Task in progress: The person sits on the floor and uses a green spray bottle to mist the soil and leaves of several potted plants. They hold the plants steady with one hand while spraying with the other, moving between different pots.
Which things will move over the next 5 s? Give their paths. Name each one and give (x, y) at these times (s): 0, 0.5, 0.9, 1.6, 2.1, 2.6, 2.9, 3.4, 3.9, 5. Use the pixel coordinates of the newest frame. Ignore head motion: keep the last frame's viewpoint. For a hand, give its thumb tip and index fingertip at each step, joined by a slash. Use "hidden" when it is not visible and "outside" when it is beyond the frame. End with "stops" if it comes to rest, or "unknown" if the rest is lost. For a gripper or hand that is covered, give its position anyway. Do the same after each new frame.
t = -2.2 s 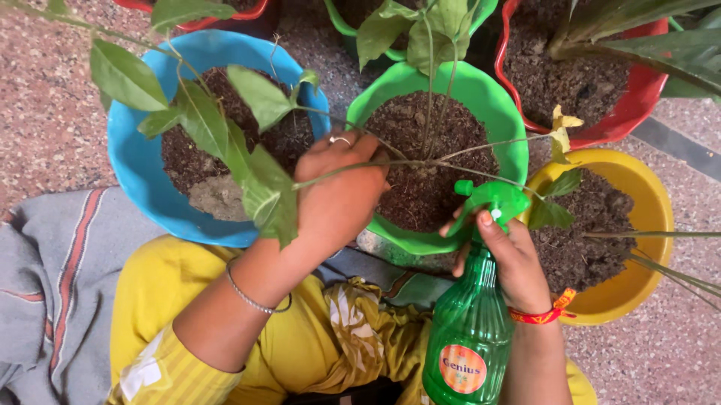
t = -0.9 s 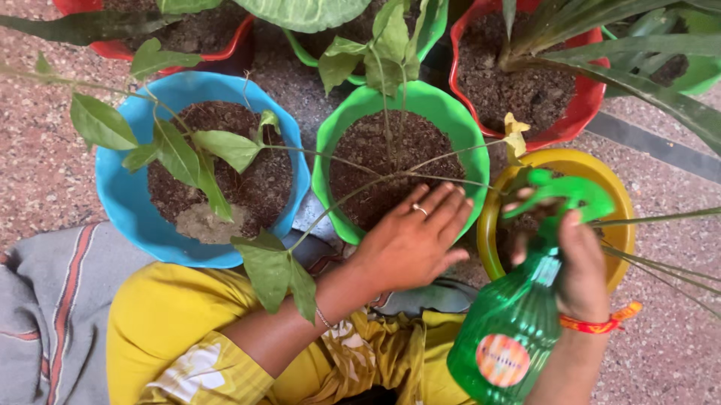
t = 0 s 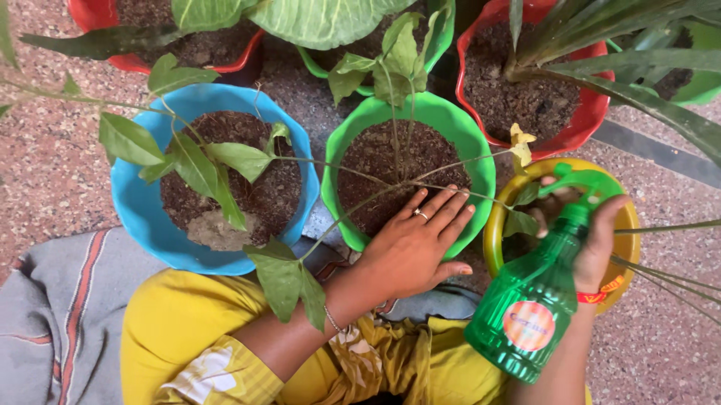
green spray bottle: (540, 281) (577, 328) (483, 315) (544, 313) (508, 310) (508, 303) (497, 305) (486, 306) (488, 302) (525, 302)
left hand: (469, 271)/(467, 207) (471, 274)/(463, 218) (447, 269)/(446, 240) (446, 269)/(458, 222) (447, 268)/(456, 225) (439, 248)/(457, 217) (438, 236)/(453, 209) (449, 247)/(447, 210) (446, 249)/(449, 223) (461, 267)/(456, 219)
right hand: (632, 201)/(575, 194) (688, 259)/(555, 238) (519, 216)/(460, 226) (611, 216)/(515, 213) (556, 219)/(491, 215) (554, 207)/(495, 202) (547, 210)/(487, 204) (523, 222)/(479, 206) (539, 211)/(488, 208) (590, 208)/(547, 210)

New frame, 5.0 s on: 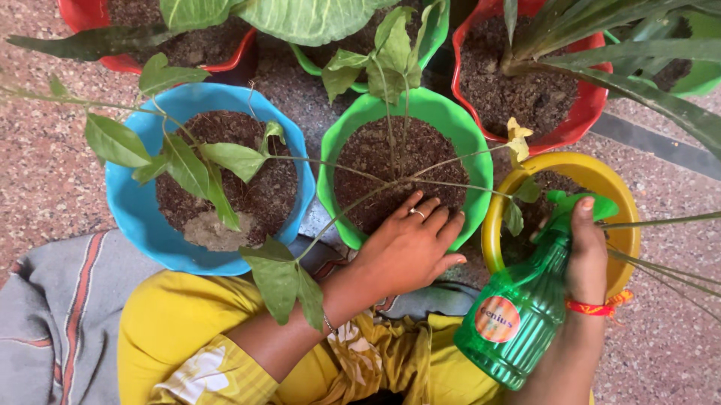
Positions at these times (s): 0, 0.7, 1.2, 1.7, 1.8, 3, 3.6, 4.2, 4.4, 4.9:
green spray bottle: (527, 297) (497, 281) (502, 272) (514, 282) (515, 287) (501, 262) (504, 263) (496, 279) (467, 296) (524, 324)
left hand: (462, 263)/(456, 215) (427, 294)/(494, 231) (435, 353)/(488, 227) (438, 330)/(485, 228) (440, 313)/(483, 224) (451, 314)/(482, 226) (448, 344)/(496, 219) (467, 279)/(489, 205) (467, 274)/(475, 191) (464, 236)/(470, 230)
right hand: (591, 202)/(548, 204) (595, 199)/(543, 192) (570, 211)/(541, 196) (577, 212)/(547, 208) (585, 223)/(559, 209) (574, 201)/(554, 189) (585, 203)/(561, 191) (571, 215)/(533, 194) (538, 236)/(510, 216) (580, 266)/(489, 231)

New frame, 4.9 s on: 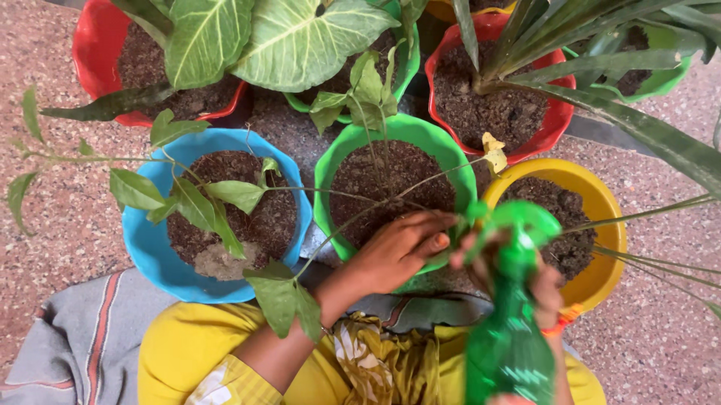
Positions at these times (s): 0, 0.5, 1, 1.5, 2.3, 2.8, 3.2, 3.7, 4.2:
green spray bottle: (510, 321) (467, 319) (438, 305) (412, 298) (415, 286) (418, 283) (422, 292) (476, 292) (474, 298)
left hand: (446, 242)/(455, 236) (423, 240)/(427, 231) (459, 282)/(428, 199) (441, 270)/(431, 195) (433, 236)/(418, 191) (439, 235)/(420, 213) (453, 247)/(422, 195) (434, 232)/(430, 195) (429, 229)/(429, 218)
right hand: (553, 260)/(472, 235) (481, 243)/(443, 236) (468, 224)/(443, 220) (462, 232)/(438, 227) (468, 222)/(434, 207) (443, 242)/(433, 209) (416, 291)/(421, 213) (472, 255)/(444, 207) (465, 245)/(447, 218)

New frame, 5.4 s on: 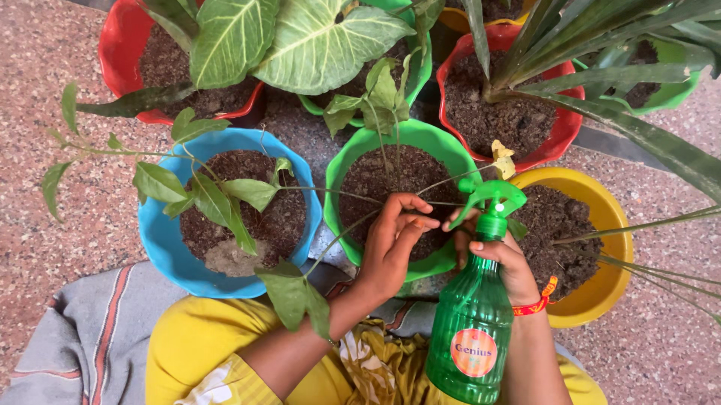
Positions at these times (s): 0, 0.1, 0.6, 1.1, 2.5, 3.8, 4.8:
green spray bottle: (475, 304) (473, 303) (476, 304) (472, 304) (456, 297) (451, 295) (449, 295)
left hand: (418, 223)/(422, 207) (416, 221)/(423, 206) (430, 229)/(434, 203) (436, 233)/(435, 194) (465, 285)/(473, 219) (465, 283)/(468, 217) (463, 282)/(464, 211)
right hand: (476, 247)/(454, 219) (476, 246)/(457, 224) (479, 248)/(456, 217) (470, 250)/(454, 223) (454, 255)/(446, 222) (451, 251)/(446, 217) (451, 250)/(445, 220)

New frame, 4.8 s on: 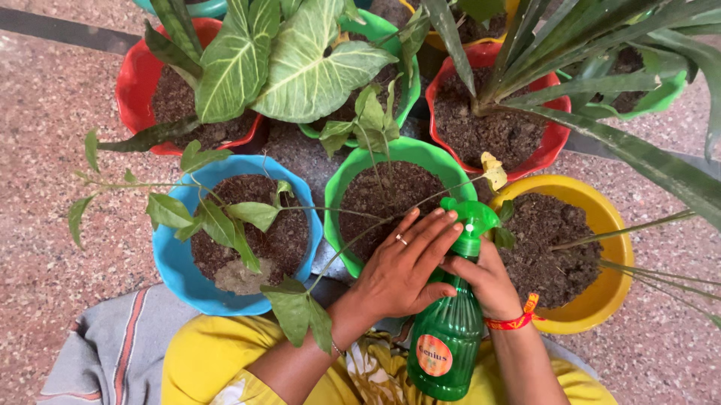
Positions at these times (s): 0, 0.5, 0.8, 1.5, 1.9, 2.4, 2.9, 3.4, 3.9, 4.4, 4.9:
green spray bottle: (452, 306) (552, 300) (551, 267) (537, 243) (535, 246) (529, 246) (521, 250) (526, 249) (528, 252) (528, 248) (515, 244)
left hand: (459, 291)/(455, 223) (463, 297)/(464, 234) (467, 321)/(485, 259) (467, 312)/(471, 252) (466, 309)/(473, 250) (464, 306)/(471, 248) (466, 312)/(473, 247) (467, 319)/(479, 235) (467, 325)/(485, 238) (464, 329)/(498, 262) (460, 314)/(494, 251)
right hand: (450, 262)/(443, 232) (614, 225)/(538, 194) (623, 195)/(555, 171) (602, 162)/(540, 146) (591, 161)/(543, 153) (579, 160)/(540, 157) (559, 166)/(523, 169) (584, 188)/(518, 157) (571, 186)/(526, 169) (576, 194)/(530, 141) (549, 177)/(512, 175)

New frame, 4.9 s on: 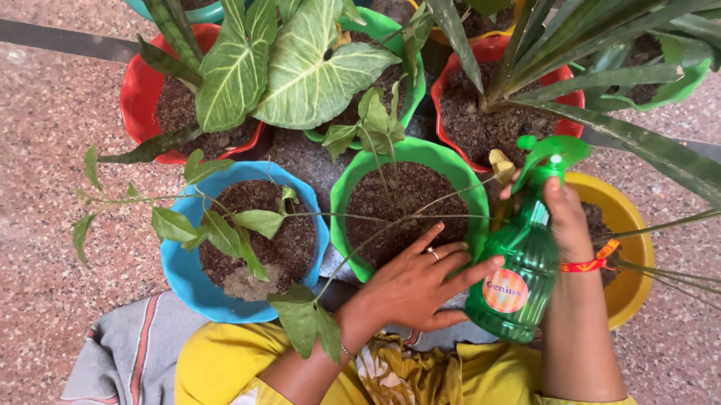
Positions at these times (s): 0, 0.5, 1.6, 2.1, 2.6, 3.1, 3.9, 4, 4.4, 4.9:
green spray bottle: (523, 247) (518, 246) (517, 236) (529, 237) (525, 256) (465, 314) (419, 302) (420, 288) (423, 279) (422, 264)
left hand: (465, 322)/(499, 258) (469, 332)/(494, 251) (470, 313)/(485, 241) (472, 317)/(480, 233) (454, 271)/(464, 226) (447, 316)/(422, 226) (434, 264)/(428, 230) (435, 257)/(428, 214) (443, 254)/(440, 214) (436, 242)/(430, 203)
right hand: (556, 177)/(518, 175) (562, 197)/(513, 151) (537, 172)/(518, 167) (556, 172)/(533, 156) (554, 197)/(528, 171) (460, 253)/(454, 221) (457, 248)/(458, 218) (456, 253)/(460, 225) (445, 261)/(458, 225) (464, 272)/(470, 246)

